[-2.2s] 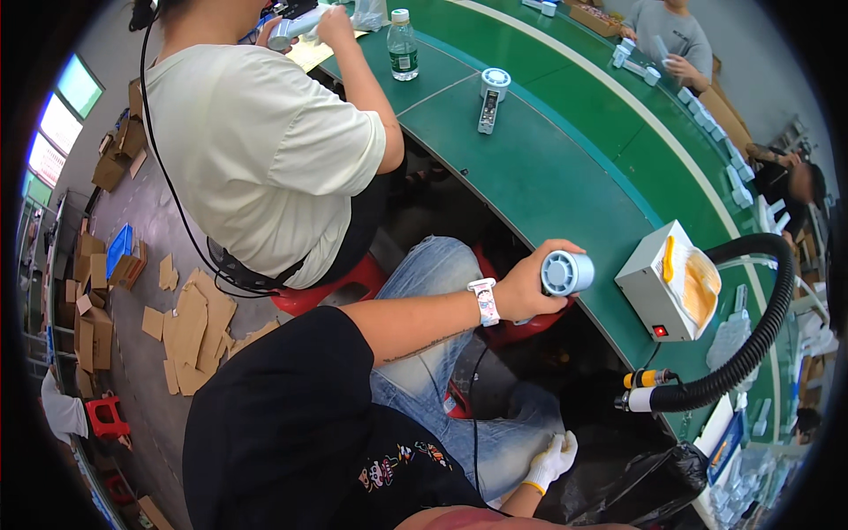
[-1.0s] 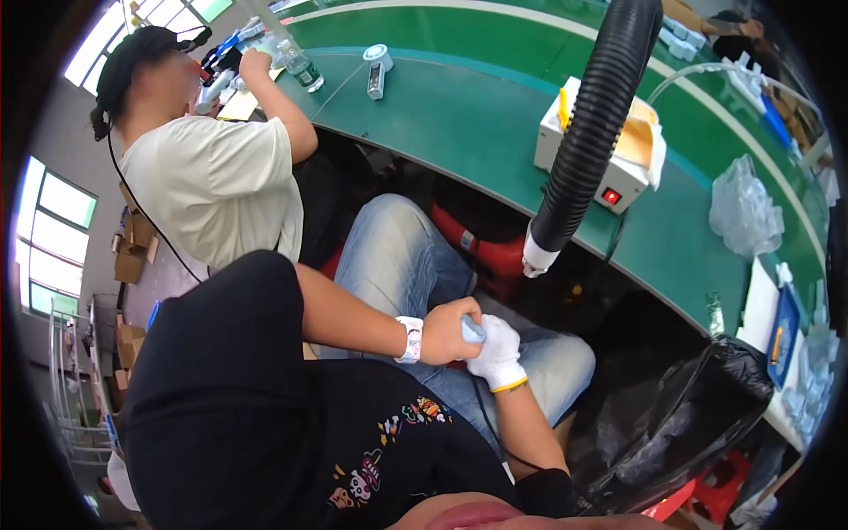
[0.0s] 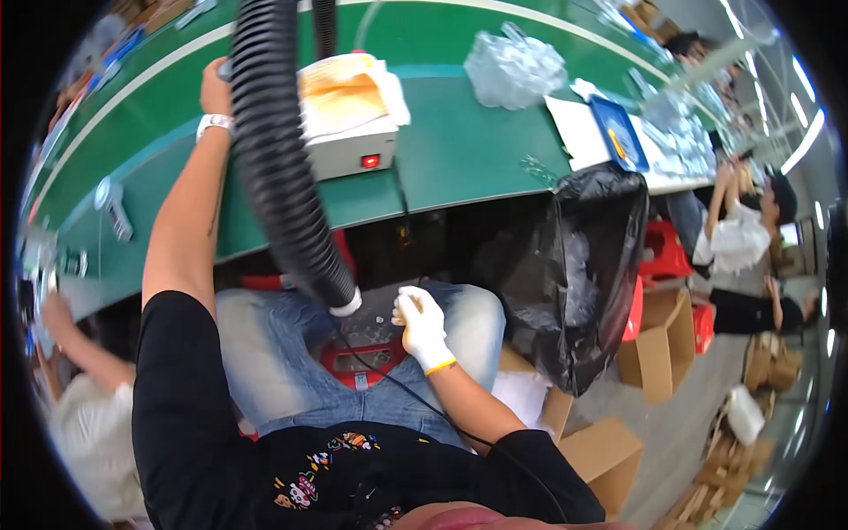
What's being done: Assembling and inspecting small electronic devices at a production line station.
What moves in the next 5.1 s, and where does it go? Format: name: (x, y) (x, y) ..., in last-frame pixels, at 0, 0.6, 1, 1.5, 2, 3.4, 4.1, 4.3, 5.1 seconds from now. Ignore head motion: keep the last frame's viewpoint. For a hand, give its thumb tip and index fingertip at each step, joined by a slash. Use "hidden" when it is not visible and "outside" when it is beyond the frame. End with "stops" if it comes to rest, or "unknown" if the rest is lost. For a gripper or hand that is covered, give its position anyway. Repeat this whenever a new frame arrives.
light blue handheld fan: (225, 69) (320, 65) stops
light blue handheld fan: hidden hidden hidden hidden hidden hidden (369, 297) (363, 291) (346, 321)
clear plastic cover: hidden hidden (427, 281) (378, 299) (391, 313) (367, 296) (416, 344) (397, 334) (383, 322)
small clear plastic bag: hidden hidden (427, 281) (378, 299) (608, 247) hidden hidden hidden hidden
left hand: (258, 71)/(245, 64) (304, 147)/(275, 117) (335, 306)/(357, 293) (360, 299)/(362, 261) (377, 294)/(389, 270) (183, 154)/(171, 143) (384, 263)/(386, 254) (374, 251)/(369, 232) (318, 288)/(347, 261)
right hand: (423, 299)/(423, 293) (533, 101)/(547, 93) (447, 287)/(455, 283) (370, 314)/(378, 285) (617, 272)/(628, 278) (364, 321)/(367, 271) (412, 361)/(411, 320) (394, 359)/(398, 317) (416, 310)/(369, 306)

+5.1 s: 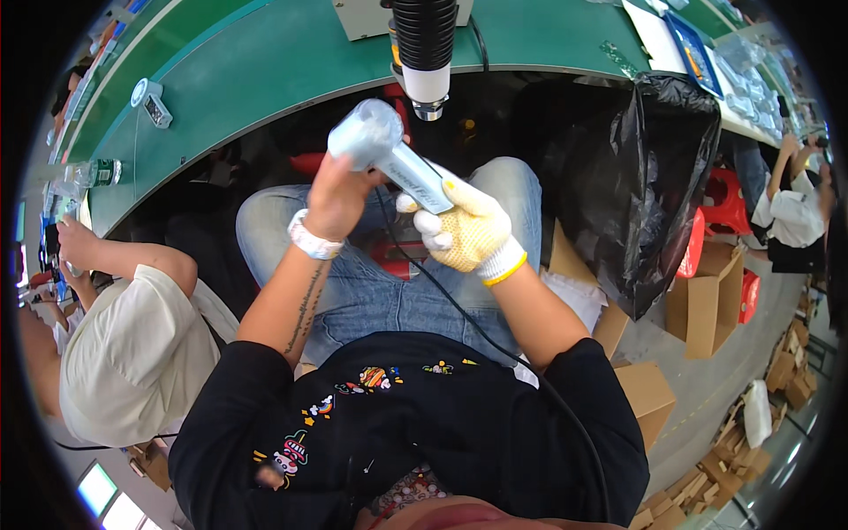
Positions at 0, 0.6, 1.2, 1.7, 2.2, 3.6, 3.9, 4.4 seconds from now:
light blue handheld fan: (387, 152) (416, 306) (241, 22) outside outside stops
light blue handheld fan: (151, 102) (151, 102) (151, 102) (151, 102) (151, 102) (151, 102) (151, 102) (111, 131)
clear plastic cover: (427, 185) (437, 295) (236, 23) hidden hidden hidden hidden hidden
clear plastic cover: hidden hidden hidden hidden (392, 149) (446, 183) (444, 130) (381, 217)
left hand: (343, 146)/(379, 118) (404, 339)/(420, 290) (227, 64)/(205, 54) outside (327, 137)/(369, 108) (400, 163)/(415, 156) (286, 104)/(267, 94) (126, 131)/(121, 142)
right hand: (465, 172)/(408, 170) (434, 309)/(428, 289) (602, 19)/(618, 14) outside (381, 164)/(407, 113) (458, 198)/(479, 163) (414, 153)/(421, 121) (387, 241)/(379, 208)

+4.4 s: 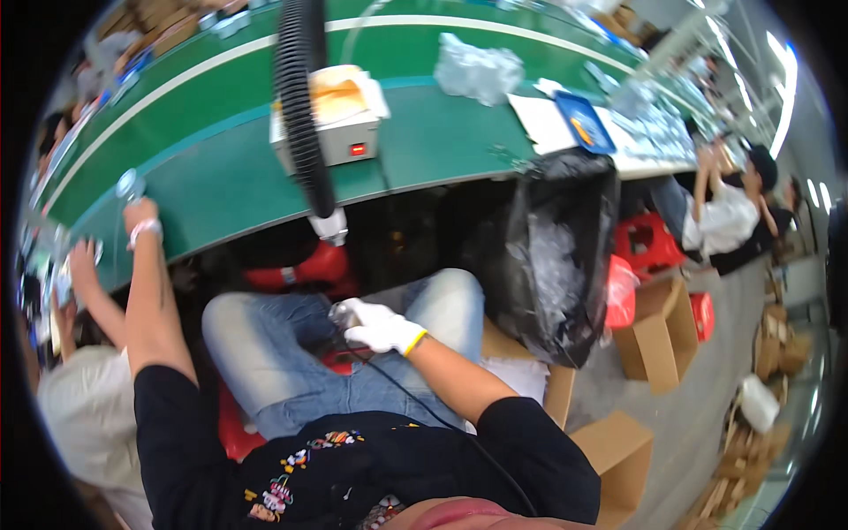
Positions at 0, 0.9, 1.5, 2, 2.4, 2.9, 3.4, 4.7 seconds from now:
light blue handheld fan: (131, 189) (329, 310) (316, 274) (328, 297) (361, 375) (241, 138) (282, 82) hidden
clear plastic cover: (343, 317) (358, 321) (351, 278) (358, 295) (388, 377) (246, 124) hidden hidden
left hand: (145, 196)/(137, 203) (339, 330)/(317, 270) (301, 266)/(297, 228) (326, 313)/(325, 267) (367, 398)/(362, 369) (235, 160)/(217, 146) (289, 94)/(277, 75) (277, 164)/(260, 140)
right hand: (348, 336)/(342, 309) (346, 338)/(346, 298) (385, 275)/(339, 284) (375, 335)/(370, 277) (387, 389)/(381, 374) (432, 301)/(431, 288) (407, 292)/(410, 284) (484, 259)/(495, 251)

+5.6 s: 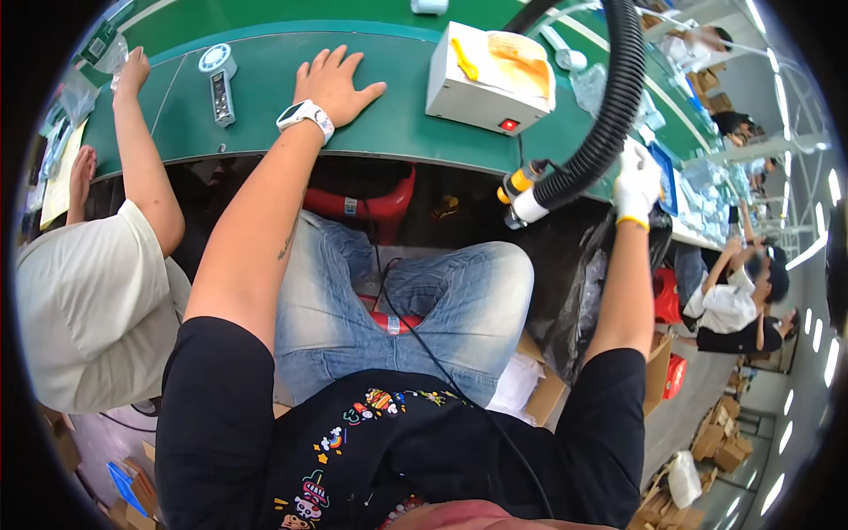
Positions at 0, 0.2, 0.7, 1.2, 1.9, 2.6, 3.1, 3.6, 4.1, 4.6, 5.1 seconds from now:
light blue handheld fan: (219, 82) (219, 82) (219, 82) (219, 82) (219, 82) (219, 82) (219, 82) (312, 105) (401, 220) (398, 248) (418, 278)
clear plastic cover: hidden hidden hidden (543, 235) (448, 250) (445, 220) (457, 231) (439, 287) (427, 290) (428, 274) hidden
small clear plastic bag: hidden hidden (629, 139) (535, 235) (445, 273) hidden hidden hidden hidden hidden hidden
left hand: (377, 85)/(355, 52) (379, 88)/(359, 57) (386, 85)/(362, 58) (425, 245)/(427, 233) (435, 214)/(452, 201) (401, 199)/(418, 197) (304, 128)/(286, 108) (341, 121)/(335, 106) (431, 258)/(410, 227) (403, 261)/(380, 201) (413, 292)/(417, 224)
right hand: (622, 152)/(632, 147) (625, 121)/(639, 108) (644, 133)/(646, 140) (581, 233)/(595, 212) (455, 282)/(462, 259) (546, 283)/(565, 273) (447, 256)/(439, 241) (455, 302)/(428, 276) (403, 296)/(422, 259) (407, 285)/(430, 246) (455, 304)/(437, 275)

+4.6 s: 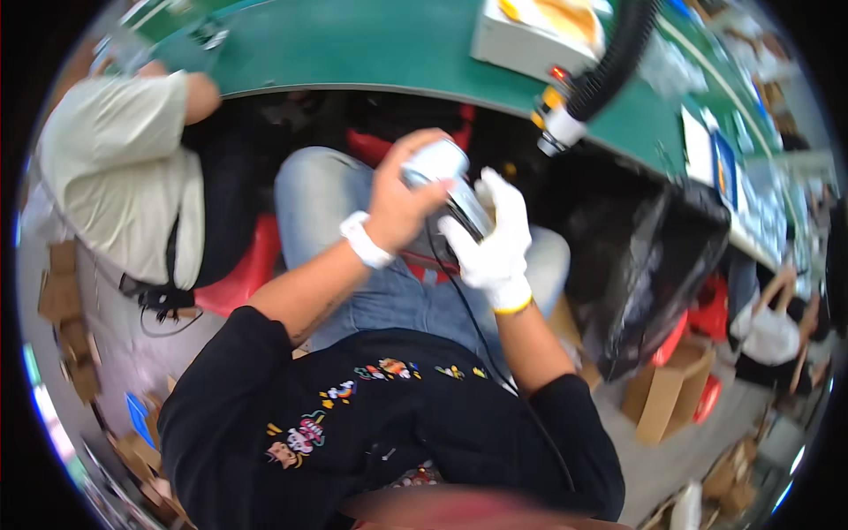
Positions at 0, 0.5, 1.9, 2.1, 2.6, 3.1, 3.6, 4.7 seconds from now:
light blue handheld fan: (447, 179) (470, 208) outside outside outside stops
tea bottle with yellow cap: (511, 167) (511, 167) (511, 167) (511, 167) (511, 167) hidden hidden (482, 242)
left hand: (449, 188)/(434, 132) (453, 217)/(468, 156) outside outside (414, 48)/(408, 22) (441, 52)/(438, 27) (427, 50)/(421, 18) (452, 261)/(469, 224)
right hand: (451, 220)/(479, 180) (497, 245)/(485, 218) (624, 143)/(629, 138) (625, 135)/(632, 133) (548, 206)/(545, 213) (485, 101)/(486, 90) (505, 129)/(509, 114) (489, 255)/(490, 245)

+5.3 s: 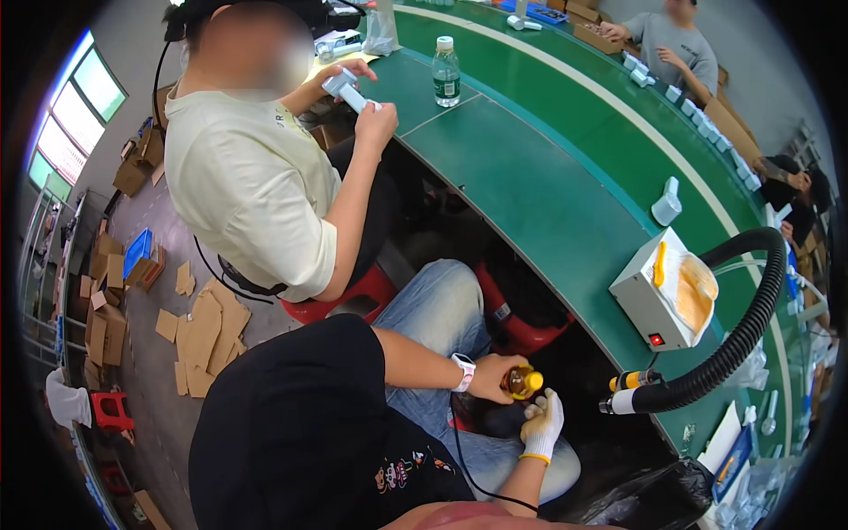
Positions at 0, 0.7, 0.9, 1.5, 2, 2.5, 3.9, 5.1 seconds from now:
tea bottle with yellow cap: (521, 382) (613, 384) (541, 392) (524, 393) (529, 380) (531, 363) (519, 357) (538, 397)
left hand: (509, 404)/(525, 371) (567, 388)/(614, 348) (510, 409)/(539, 378) (501, 401)/(528, 377) (510, 395)/(531, 367) (517, 381)/(528, 346) (508, 392)/(522, 350) (499, 426)/(522, 385)
right hand: (551, 392)/(549, 389) (527, 403)/(529, 399) (525, 395)/(525, 391) (528, 400)/(526, 397) (534, 396)/(531, 396) (542, 399)/(537, 400) (575, 423)/(576, 427) (525, 400)/(537, 399)

